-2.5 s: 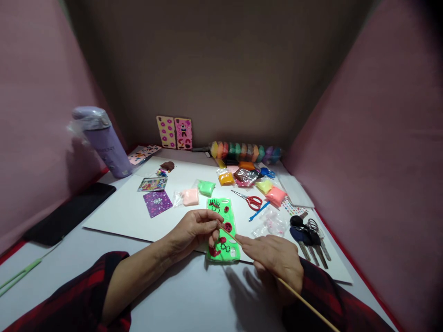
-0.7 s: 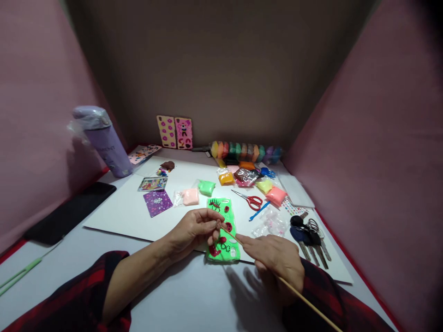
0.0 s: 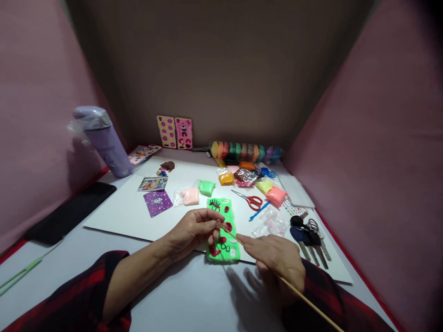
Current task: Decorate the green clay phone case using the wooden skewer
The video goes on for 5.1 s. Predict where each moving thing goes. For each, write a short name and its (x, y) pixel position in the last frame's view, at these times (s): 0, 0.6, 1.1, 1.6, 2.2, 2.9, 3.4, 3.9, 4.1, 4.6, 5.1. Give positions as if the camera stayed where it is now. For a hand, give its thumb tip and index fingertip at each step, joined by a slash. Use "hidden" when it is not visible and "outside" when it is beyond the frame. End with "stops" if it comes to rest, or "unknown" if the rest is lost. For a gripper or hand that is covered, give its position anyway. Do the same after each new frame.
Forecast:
left hand: (220, 224)/(222, 221) (220, 222)/(223, 220) (220, 222)/(224, 221) (221, 223)/(224, 221) (222, 223)/(225, 221) (221, 224)/(226, 219) (221, 224)/(222, 211) (221, 225)/(221, 219) stops

